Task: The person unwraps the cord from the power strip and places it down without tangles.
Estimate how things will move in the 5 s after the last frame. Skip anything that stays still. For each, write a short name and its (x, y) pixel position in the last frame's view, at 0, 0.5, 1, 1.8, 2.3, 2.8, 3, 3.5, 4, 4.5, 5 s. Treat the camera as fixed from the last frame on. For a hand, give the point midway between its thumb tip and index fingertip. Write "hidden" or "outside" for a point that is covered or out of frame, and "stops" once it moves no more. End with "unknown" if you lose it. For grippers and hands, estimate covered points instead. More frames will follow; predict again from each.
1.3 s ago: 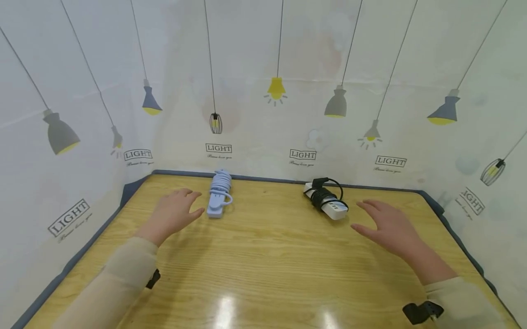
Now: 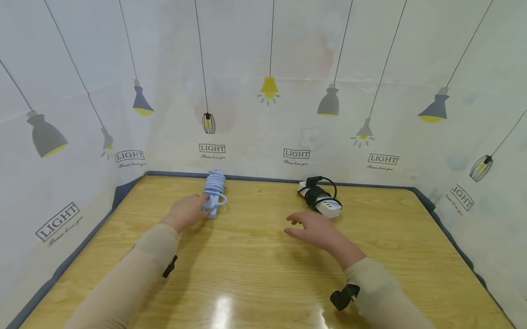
light blue power strip with cord: (214, 193) (214, 193) (216, 196) (223, 206) (230, 212) (237, 218) (242, 220) (249, 225) stops
left hand: (212, 203) (214, 206) (218, 209) (228, 216) (236, 222) (245, 228) (250, 230) (256, 236) (253, 238) (245, 237) (241, 236)
right hand: (286, 222) (277, 229) (275, 231) (272, 231) (270, 229) (268, 230) (267, 230) (267, 233) (262, 236) (259, 238) (253, 239)

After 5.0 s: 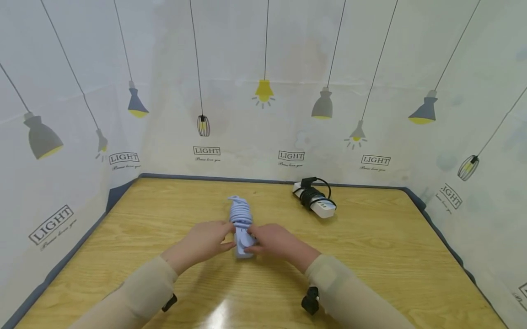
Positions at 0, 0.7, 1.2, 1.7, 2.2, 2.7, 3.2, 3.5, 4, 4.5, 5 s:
light blue power strip with cord: (242, 228) (240, 225) (247, 220) (254, 210) (257, 203) (262, 204) (265, 202) (264, 198) stops
left hand: (236, 236) (230, 234) (240, 231) (248, 220) (252, 208) (259, 211) (263, 207) (260, 206) stops
right hand: (249, 239) (243, 237) (248, 229) (252, 217) (251, 211) (252, 209) (256, 205) stops

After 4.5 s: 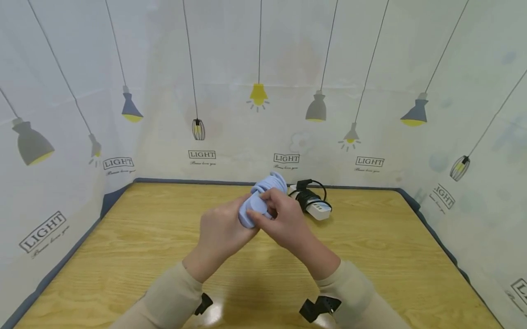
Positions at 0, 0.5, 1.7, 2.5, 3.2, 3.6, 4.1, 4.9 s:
light blue power strip with cord: (261, 199) (258, 201) (258, 214) (258, 222) (260, 224) (259, 222) (256, 223) (256, 227)
left hand: (258, 207) (255, 207) (253, 219) (251, 226) (248, 228) (245, 225) stops
right hand: (255, 207) (252, 205) (268, 192) (276, 187) (286, 186) (285, 188) (279, 192) (275, 200)

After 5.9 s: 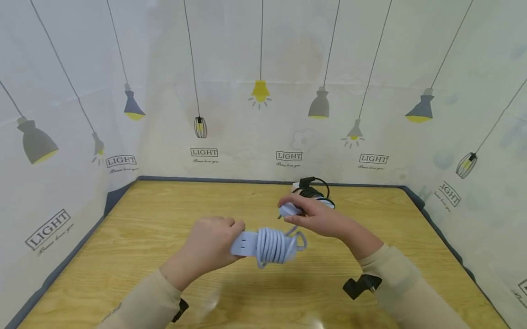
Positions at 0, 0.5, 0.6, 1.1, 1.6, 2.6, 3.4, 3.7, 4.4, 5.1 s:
light blue power strip with cord: (260, 245) (259, 233) (258, 229) (245, 210) (238, 208) (250, 225) (250, 225) (246, 220) (229, 203) (225, 203)
left hand: (243, 239) (244, 232) (243, 230) (233, 219) (226, 219) (236, 232) (236, 231) (233, 227) (219, 216) (215, 218)
right hand: (281, 211) (284, 211) (283, 214) (280, 234) (280, 243) (299, 200) (306, 204) (306, 214) (310, 234) (314, 249)

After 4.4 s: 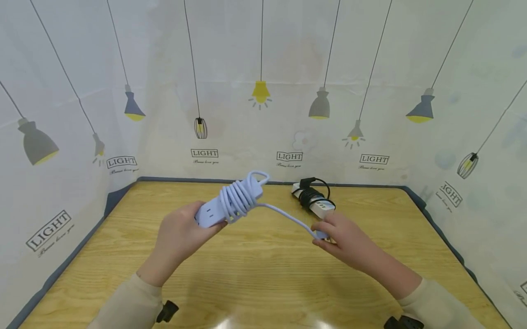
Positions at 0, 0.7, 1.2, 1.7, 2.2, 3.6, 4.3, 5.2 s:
light blue power strip with cord: (230, 204) (225, 204) (231, 213) (241, 228) (249, 238) (241, 219) (232, 215) (234, 214)
left hand: (220, 216) (215, 219) (220, 225) (228, 237) (235, 244) (230, 227) (221, 224) (223, 224)
right hand: (310, 235) (314, 250) (328, 226) (342, 204) (350, 192) (350, 222) (355, 232) (364, 230)

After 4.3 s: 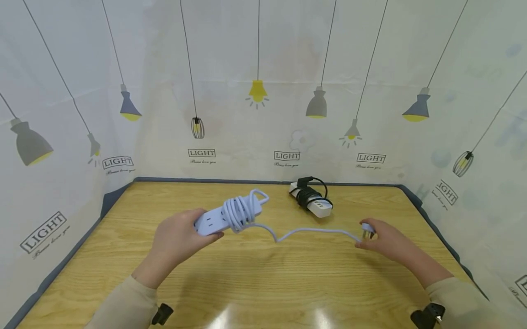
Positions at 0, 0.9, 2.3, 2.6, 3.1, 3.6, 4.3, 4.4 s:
light blue power strip with cord: (230, 215) (231, 214) (247, 212) (249, 210) (254, 206) (261, 204) (256, 207) (255, 207)
left hand: (218, 224) (221, 224) (235, 223) (237, 220) (242, 216) (247, 215) (243, 218) (242, 218)
right hand: (353, 230) (361, 229) (340, 220) (325, 218) (290, 220) (266, 228) (271, 226) (271, 226)

